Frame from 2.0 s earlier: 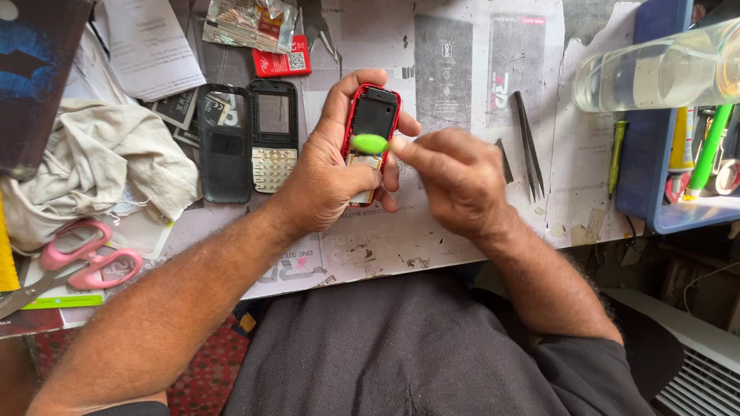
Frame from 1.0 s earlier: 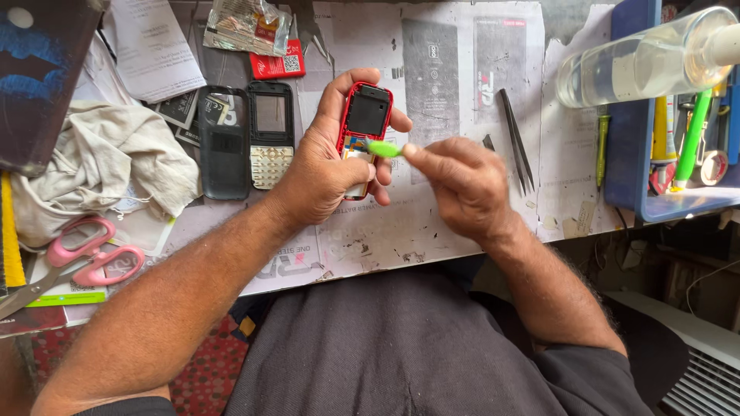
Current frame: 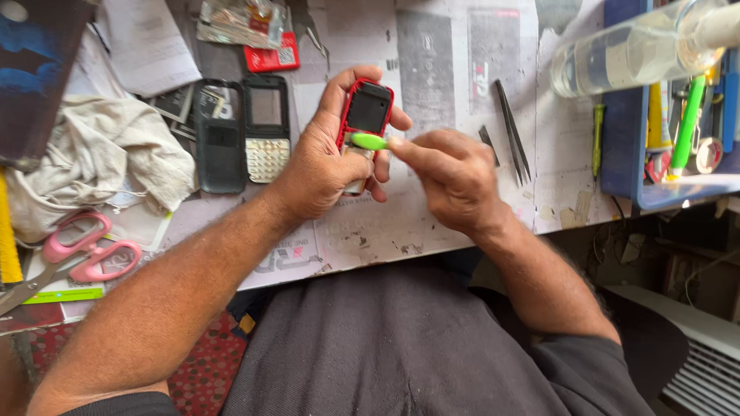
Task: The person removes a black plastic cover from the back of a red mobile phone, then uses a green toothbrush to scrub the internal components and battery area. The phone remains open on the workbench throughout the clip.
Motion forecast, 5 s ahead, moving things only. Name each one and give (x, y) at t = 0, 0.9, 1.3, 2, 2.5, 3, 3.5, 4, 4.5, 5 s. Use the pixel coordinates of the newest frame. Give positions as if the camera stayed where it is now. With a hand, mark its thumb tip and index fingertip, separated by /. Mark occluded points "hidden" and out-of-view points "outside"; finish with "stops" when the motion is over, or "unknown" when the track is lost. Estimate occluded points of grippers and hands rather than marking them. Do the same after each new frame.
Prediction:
green toothbrush: (375, 142) (379, 146) (372, 150) (375, 148) (370, 146) (395, 151) (381, 146) (364, 139) (367, 138) (383, 138)
right hand: (413, 154)/(392, 138) (412, 161)/(393, 142) (413, 166)/(392, 144) (411, 164)/(392, 146) (411, 164)/(393, 146) (430, 163)/(414, 149) (418, 159)/(396, 142) (415, 157)/(387, 141) (418, 155)/(392, 138) (420, 155)/(394, 137)

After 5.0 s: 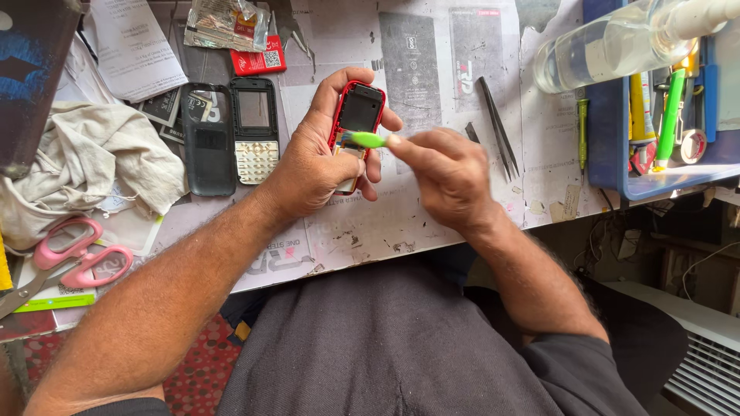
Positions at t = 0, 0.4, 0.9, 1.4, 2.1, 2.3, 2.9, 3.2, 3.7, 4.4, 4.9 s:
green toothbrush: (373, 140) (397, 144) (400, 152) (377, 155) (388, 145) (358, 146) (384, 150) (362, 149) (375, 148) (359, 143) (374, 141)
right hand: (411, 155)/(384, 138) (422, 159)/(410, 143) (422, 166)/(413, 150) (412, 165)/(397, 151) (414, 161)/(397, 143) (404, 163)/(380, 145) (410, 164)/(396, 147) (408, 167)/(384, 147) (408, 163)/(390, 146) (400, 160)/(382, 143) (407, 159)/(394, 142)

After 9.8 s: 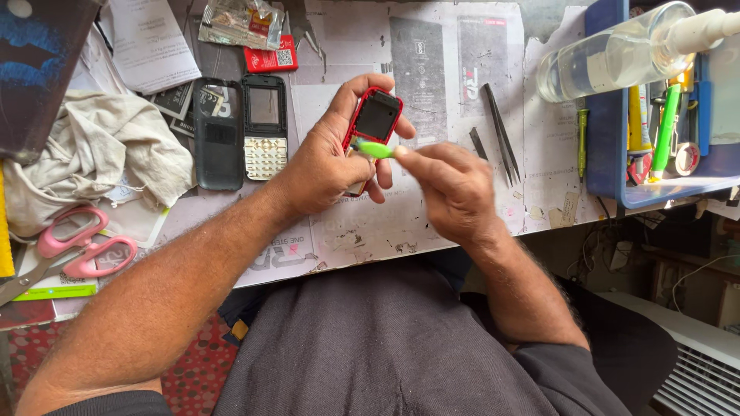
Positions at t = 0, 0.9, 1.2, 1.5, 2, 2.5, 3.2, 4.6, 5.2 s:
green toothbrush: (383, 151) (460, 93) (450, 94) (449, 95) (448, 94) (402, 132) (401, 132) (386, 148) (388, 143)
left hand: (364, 169)/(387, 75) (335, 88)/(385, 74) (322, 86)/(384, 72) (324, 87)/(386, 73) (328, 88)/(389, 75) (365, 160)/(386, 70) (364, 164)/(387, 74) stops
right hand: (413, 164)/(399, 146) (460, 109)/(465, 92) (445, 107)/(453, 90) (442, 104)/(450, 90) (443, 104)/(451, 94) (417, 143)/(421, 131) (409, 146)/(411, 139) (402, 151)/(403, 137) (399, 152)/(400, 140)

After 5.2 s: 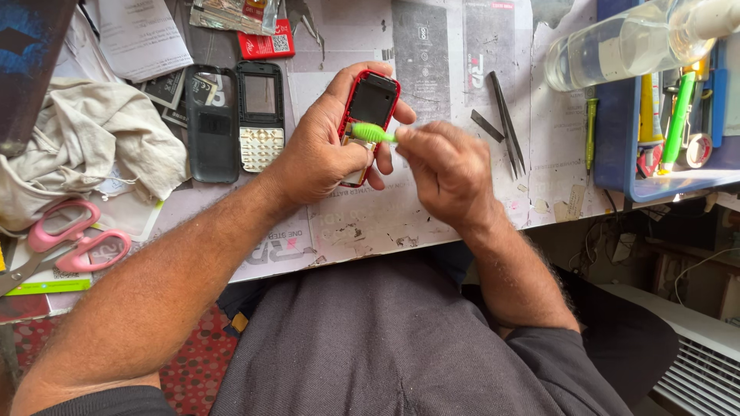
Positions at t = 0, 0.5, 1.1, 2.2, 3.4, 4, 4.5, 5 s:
red mobile phone: (367, 127) (365, 128) (365, 133) (364, 128) (363, 130) (364, 131) (360, 125) (379, 117)
green toothbrush: (387, 136) (388, 142) (384, 142) (394, 134) (387, 143) (385, 146) (392, 135) (419, 131)
left hand: (359, 159)/(389, 64) (359, 159)/(387, 66) (359, 160)/(389, 66) (358, 160)/(389, 68) (360, 160)/(388, 72) (360, 159)/(388, 71) (363, 155)/(383, 71) (386, 150)/(402, 70)
right hand: (399, 145)/(400, 133) (399, 148)/(399, 136) (398, 148)/(402, 138) (402, 148)/(403, 137) (403, 149)/(404, 139) (397, 148)/(403, 139) (409, 145)/(408, 133) (432, 145)/(434, 128)

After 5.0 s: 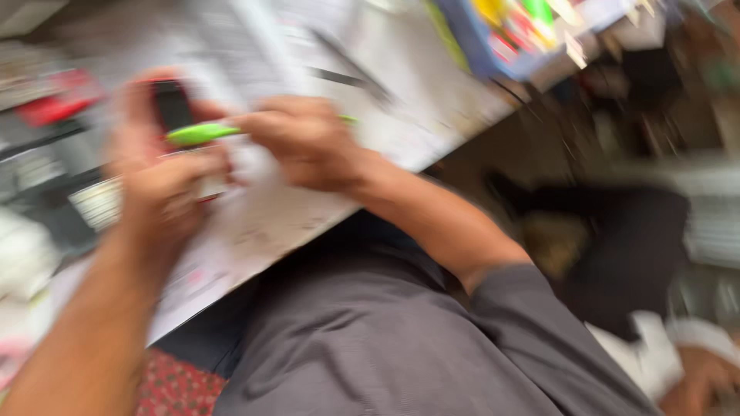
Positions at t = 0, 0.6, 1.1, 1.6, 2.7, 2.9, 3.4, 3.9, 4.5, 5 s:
red mobile phone: (183, 136) (201, 152) (192, 157) (197, 153) (192, 150) (190, 149) (189, 150) (189, 147) stops
green toothbrush: (225, 132) (235, 142) (230, 150) (230, 155) (228, 137) (219, 143) (219, 145) (231, 140) (224, 140) (224, 152)
left hand: (213, 163)/(179, 79) (220, 179)/(179, 72) (213, 187)/(174, 83) (217, 179)/(178, 79) (210, 175)/(170, 76) (208, 177)/(169, 76) (208, 179)/(171, 76) (207, 176)/(166, 72) stops
right hand: (255, 137)/(236, 121) (255, 149)/(247, 138) (249, 156)/(241, 144) (256, 158)/(237, 145) (252, 138)/(225, 128) (248, 140)/(222, 130) (248, 137)/(227, 128) (249, 141)/(233, 130) stops

